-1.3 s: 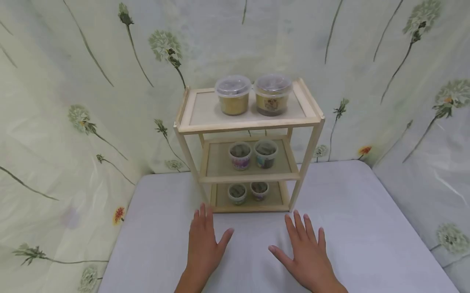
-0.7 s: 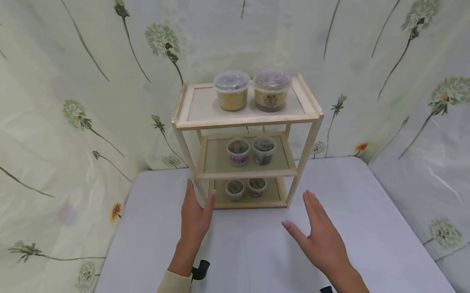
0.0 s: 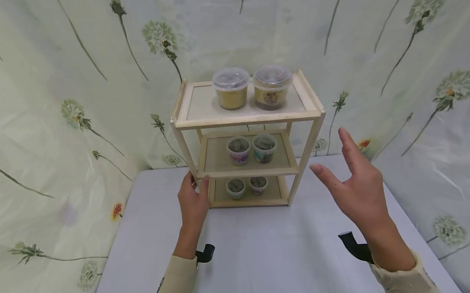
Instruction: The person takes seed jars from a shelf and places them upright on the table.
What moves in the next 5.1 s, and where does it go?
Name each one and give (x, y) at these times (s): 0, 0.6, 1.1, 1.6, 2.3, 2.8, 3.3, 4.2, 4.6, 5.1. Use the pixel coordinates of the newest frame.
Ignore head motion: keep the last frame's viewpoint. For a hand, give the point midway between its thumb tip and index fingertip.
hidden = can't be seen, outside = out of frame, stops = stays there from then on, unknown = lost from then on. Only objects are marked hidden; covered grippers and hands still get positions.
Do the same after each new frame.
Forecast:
large yellow seed jar with picture label: (272, 88) (272, 88) (272, 88) (272, 88) (272, 87) (278, 82) (319, 107) (318, 188) (321, 214) (316, 230)
right hand: (332, 148) (332, 113) (318, 78) (298, 75) (278, 84) (286, 78) (328, 107) (325, 187) (328, 212) (323, 227)

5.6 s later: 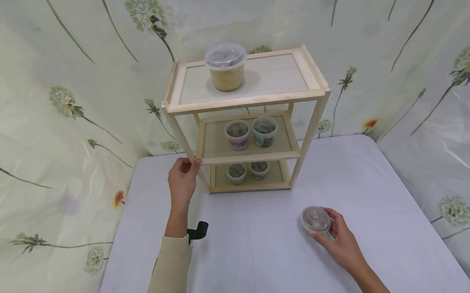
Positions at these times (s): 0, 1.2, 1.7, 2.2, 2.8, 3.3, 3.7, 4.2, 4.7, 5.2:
large yellow seed jar: (226, 67) (226, 67) (226, 67) (226, 67) (226, 67) (226, 67) (227, 66) (227, 66) (234, 58) (263, 93)
right hand: (323, 217) (327, 201) (332, 171) (332, 117) (293, 67) (255, 62) (238, 69) (236, 66) (243, 58) (272, 95)

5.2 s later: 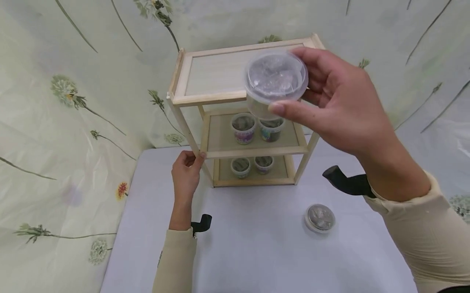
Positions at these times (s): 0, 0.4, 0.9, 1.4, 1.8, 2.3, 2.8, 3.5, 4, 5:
large yellow seed jar: (275, 85) (286, 148) (291, 192) (287, 210) (283, 217) (285, 218) (291, 217) stops
right hand: (285, 87) (298, 149) (300, 190) (295, 208) (291, 214) (294, 215) (301, 214) (302, 209) (294, 185) (279, 121)

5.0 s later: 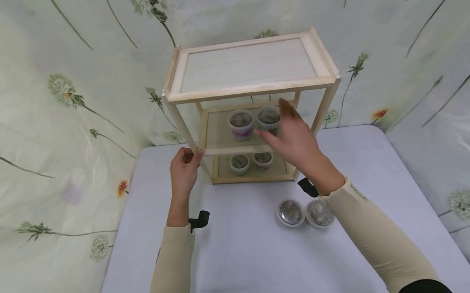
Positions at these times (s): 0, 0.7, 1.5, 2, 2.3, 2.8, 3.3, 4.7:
small seed jar with teal label: (269, 121) (269, 121) (269, 120) (273, 116) (273, 117) (267, 140) (257, 172) (262, 211)
right hand: (276, 117) (276, 116) (276, 117) (278, 113) (276, 115) (272, 139) (264, 170) (268, 208)

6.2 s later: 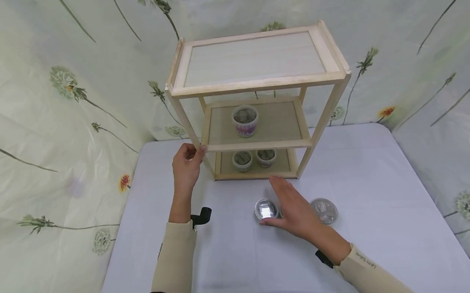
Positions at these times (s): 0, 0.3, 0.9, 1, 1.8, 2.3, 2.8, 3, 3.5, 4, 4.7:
right hand: (274, 199) (277, 183) (278, 157) (278, 152) (280, 123) (267, 115) (259, 115) stops

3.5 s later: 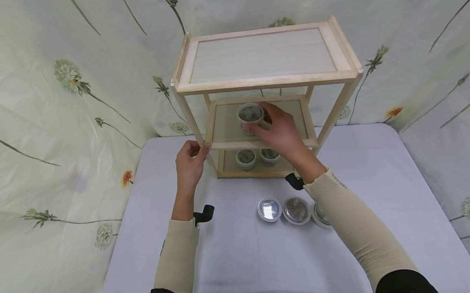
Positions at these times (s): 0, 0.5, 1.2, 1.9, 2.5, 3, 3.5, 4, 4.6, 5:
small seed jar with purple label: (250, 119) (250, 118) (252, 116) (250, 131) (249, 152) (245, 170) (245, 183) (245, 195) (244, 206) (244, 208)
right hand: (261, 116) (261, 116) (262, 115) (260, 130) (260, 151) (255, 170) (256, 182) (256, 192) (254, 203) (254, 204)

